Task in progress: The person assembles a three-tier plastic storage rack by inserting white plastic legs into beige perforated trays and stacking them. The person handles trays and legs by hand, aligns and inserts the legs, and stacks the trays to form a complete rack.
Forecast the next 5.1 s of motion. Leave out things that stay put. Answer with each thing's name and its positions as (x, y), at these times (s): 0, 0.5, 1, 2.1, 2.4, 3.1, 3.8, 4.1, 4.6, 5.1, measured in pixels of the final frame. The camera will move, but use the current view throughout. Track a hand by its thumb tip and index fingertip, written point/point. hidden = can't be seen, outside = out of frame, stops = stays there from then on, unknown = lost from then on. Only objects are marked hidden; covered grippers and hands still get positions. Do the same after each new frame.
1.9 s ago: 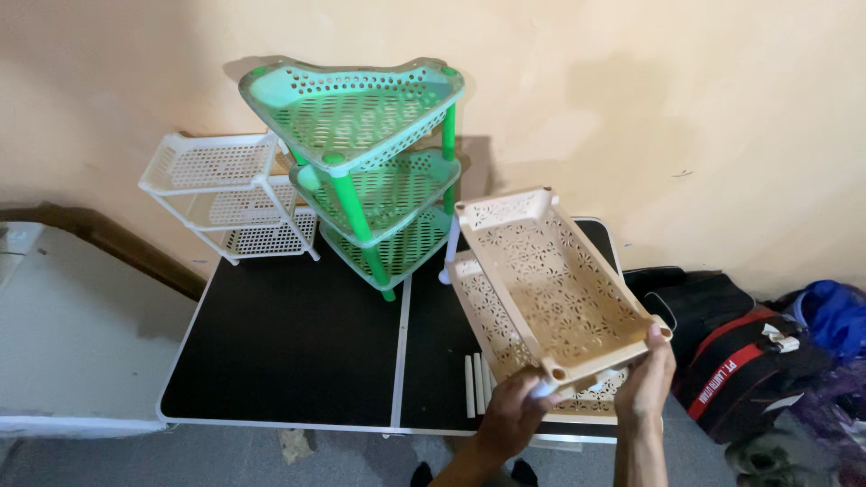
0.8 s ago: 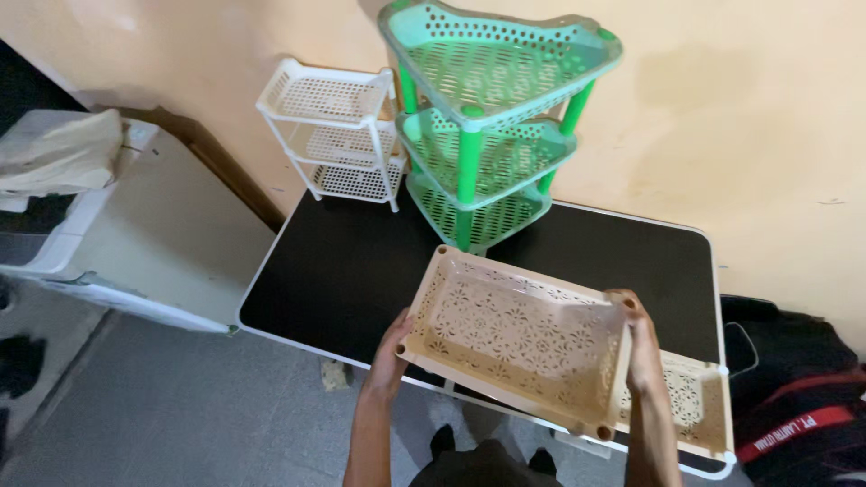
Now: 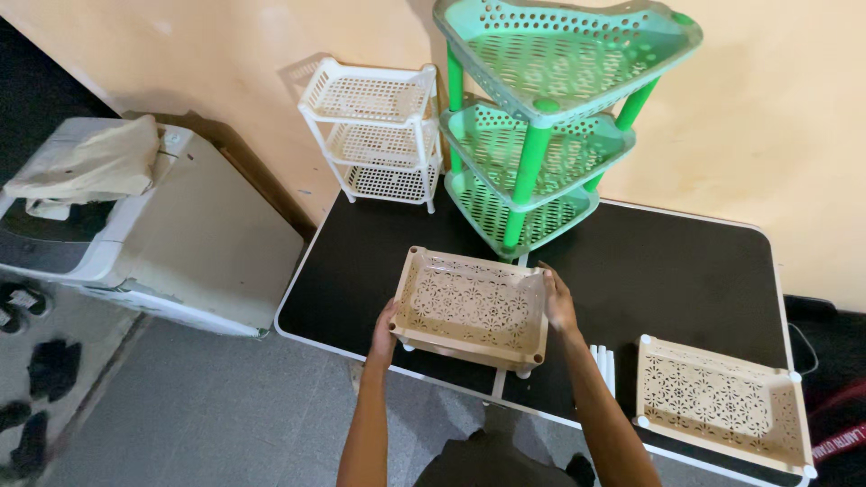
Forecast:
beige two-tier tray rack: (470, 311) (469, 308) (469, 308) (469, 308) (469, 308) (469, 308) (481, 303) (494, 315) (672, 303) (686, 348)
white plastic leg: (594, 361) (594, 361) (594, 361) (601, 353) (693, 271) (453, 270) (433, 304) (525, 273) (842, 323) outside
left hand: (394, 303)/(406, 292) (369, 289)/(370, 283) (604, 278)/(603, 271) (608, 365)/(595, 358) (680, 299)/(678, 279) (389, 300)/(387, 288) (400, 329)/(387, 306) (479, 301)/(474, 274) (723, 303)/(774, 280) (782, 341)/(844, 317)
right hand: (547, 269)/(538, 262) (576, 274)/(578, 264) (705, 327)/(711, 314) (607, 383)/(603, 382) (699, 292)/(703, 273) (454, 269)/(450, 256) (431, 303)/(427, 293) (533, 283)/(525, 266) (847, 337)/(853, 308) outside

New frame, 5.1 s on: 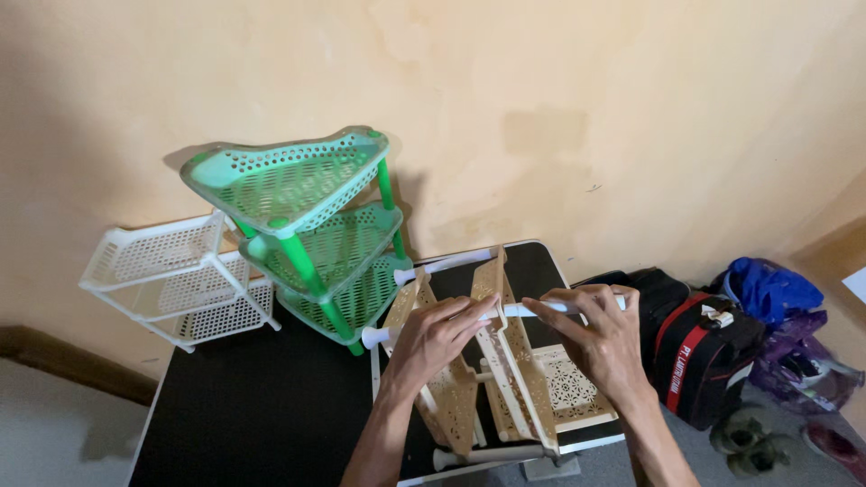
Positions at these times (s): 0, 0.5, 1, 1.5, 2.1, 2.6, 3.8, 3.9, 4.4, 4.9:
beige two-tier tray rack: (474, 358) (456, 385) (460, 400) (465, 282) (500, 307) (540, 284) (393, 389) (371, 410) (243, 472) (243, 476)
white plastic leg: (562, 306) (525, 335) (524, 350) (490, 327) (551, 320) (636, 314) (455, 262) (430, 267) (300, 306) (303, 331)
left hand: (484, 328)/(495, 297) (478, 348)/(498, 324) (483, 355)/(500, 335) (444, 332)/(436, 329) (521, 362)/(513, 345) (472, 322)/(470, 306) (489, 403)/(471, 387) (474, 408)/(454, 391) (372, 408)/(368, 408) (360, 429)/(356, 430)
right hand: (554, 322)/(529, 303) (543, 342)/(521, 321) (538, 355)/(519, 333) (583, 305)/(591, 290) (517, 347)/(545, 319) (596, 329)/(600, 304) (495, 387)/(479, 353) (475, 395)/(459, 370) (444, 364)/(434, 353) (453, 420)/(462, 409)

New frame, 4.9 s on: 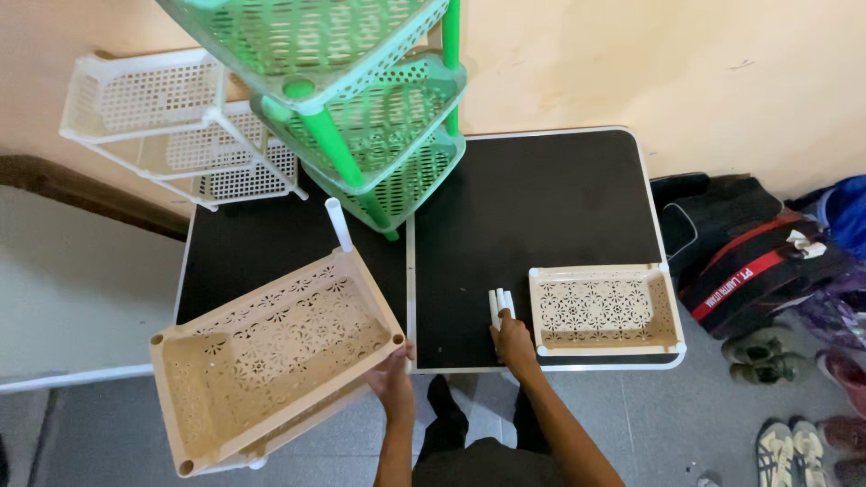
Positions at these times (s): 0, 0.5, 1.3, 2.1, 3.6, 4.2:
beige two-tier tray rack: (277, 363) (289, 368) (340, 280) (506, 256) (545, 291) (575, 256)
white plastic leg: (338, 225) (353, 233) (475, 109) (686, 226) (671, 394) (780, 289)
white plastic leg: (494, 308) (483, 316) (607, 195) (576, 237) (617, 280) (620, 202)
left hand: (401, 342)/(395, 338) (413, 353)/(406, 351) (497, 299)/(478, 286) (553, 259)/(514, 238) (576, 297)/(567, 292) (584, 264)/(565, 253)
right hand: (490, 325)/(500, 316) (482, 333)/(494, 329) (608, 233)/(629, 185) (593, 273)/(577, 248) (659, 316)/(636, 287) (677, 276)/(709, 251)

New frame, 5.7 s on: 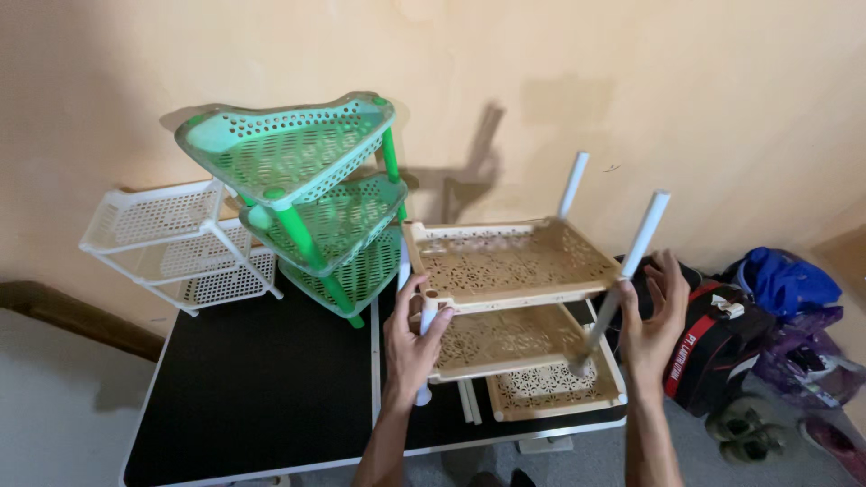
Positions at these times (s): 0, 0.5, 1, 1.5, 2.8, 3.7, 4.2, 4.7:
beige two-tier tray rack: (507, 291) (452, 317) (378, 359) (322, 412) (442, 298) (459, 331) (456, 339) (487, 251)
white plastic leg: (572, 184) (487, 227) (402, 254) (345, 302) (496, 202) (544, 321) (551, 236) (557, 154)
white plastic leg: (644, 235) (556, 257) (465, 271) (411, 321) (564, 250) (591, 395) (578, 411) (629, 211)
white plastic leg: (464, 402) (464, 402) (464, 402) (464, 402) (516, 295) (516, 299) (525, 317) (523, 231)
left hand: (449, 315)/(424, 279) (453, 345)/(435, 317) (358, 404)/(342, 388) (316, 470)/(294, 454) (439, 327)/(419, 300) (492, 322)/(474, 290) (506, 341)/(483, 323) (491, 289)/(482, 278)
right hand: (625, 291)/(656, 261) (475, 332)/(471, 316) (490, 346)/(486, 334) (455, 397)/(464, 385) (532, 307)/(528, 286) (548, 314)/(530, 286) (543, 316)/(535, 304) (524, 298)/(551, 254)

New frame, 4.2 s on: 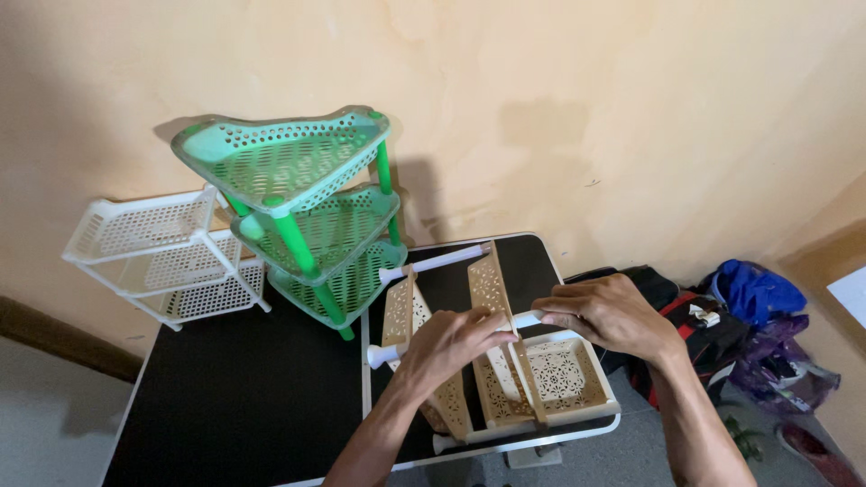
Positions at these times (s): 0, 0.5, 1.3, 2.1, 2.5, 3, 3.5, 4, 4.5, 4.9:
beige two-tier tray rack: (460, 345) (489, 257) (567, 240) (513, 316) (367, 371) (283, 443) (285, 442) (435, 338) (471, 234) (454, 264)
white plastic leg: (552, 242) (556, 164) (540, 101) (398, 237) (214, 419) outside (137, 486) (345, 243) (424, 99) (432, 127)
white plastic leg: (582, 414) (625, 218) (657, 117) (473, 190) (266, 275) (164, 370) (177, 360) (417, 225) (499, 105) (489, 146)
white plastic leg: (530, 319) (527, 237) (655, 289) (646, 257) (474, 274) (367, 320) (364, 320) (557, 286) (628, 233) (616, 260)
white plastic leg: (465, 403) (465, 403) (465, 403) (465, 403) (468, 416) (472, 432) (447, 359) (586, 271) (596, 283) (566, 306)
left hand: (509, 346)/(486, 329) (494, 295)/(485, 284) (470, 281)/(447, 226) (567, 408)/(534, 354) (483, 433)/(448, 413) (407, 451)/(373, 440) (407, 450)/(369, 438) (494, 411)/(467, 357) (524, 316)/(510, 271) (527, 342)/(514, 296)
right hand: (546, 320)/(537, 308) (528, 303)/(553, 260) (604, 321)/(615, 292) (610, 314)/(598, 288) (556, 313)/(549, 297) (459, 390)/(461, 383) (454, 370)/(452, 360) (591, 281)/(589, 269) (604, 294)/(610, 275) (578, 318)/(564, 295)

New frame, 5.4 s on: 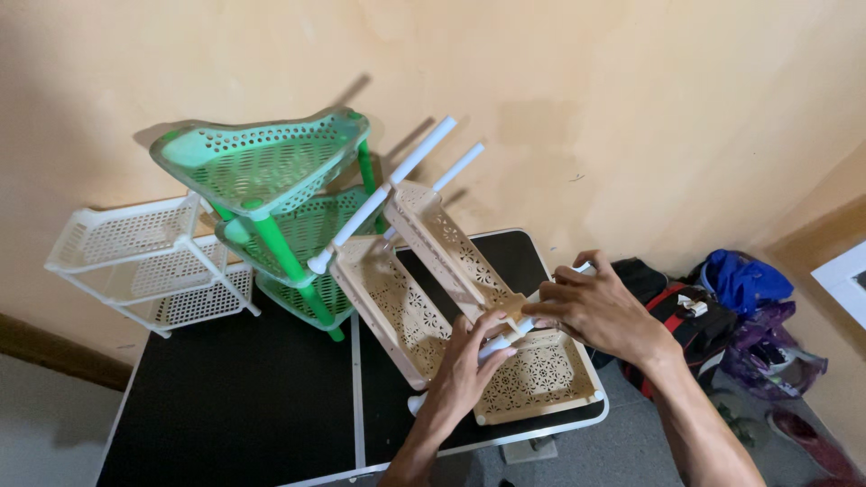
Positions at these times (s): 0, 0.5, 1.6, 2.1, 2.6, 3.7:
beige two-tier tray rack: (422, 277) (437, 280) (484, 304) (399, 347) (342, 371) (357, 365)
white plastic leg: (422, 150) (374, 182) (400, 355) (313, 399) (260, 422) (274, 414)
white plastic leg: (457, 166) (440, 179) (388, 234) (301, 294) (255, 328) (280, 327)
white plastic leg: (579, 272) (557, 255) (563, 215) (458, 256) (401, 294) (404, 298)
white plastic leg: (532, 318) (500, 281) (606, 316) (490, 347) (423, 376) (418, 377)
left hand: (510, 352)/(500, 312) (478, 339)/(461, 308) (362, 293)/(368, 279) (321, 358)/(325, 349) (270, 393)/(275, 381) (509, 327)/(511, 316)
right hand: (557, 332)/(524, 311) (541, 319)/(535, 295) (574, 305)/(567, 276) (477, 330)/(474, 315) (421, 354)/(416, 342) (584, 339)/(590, 318)

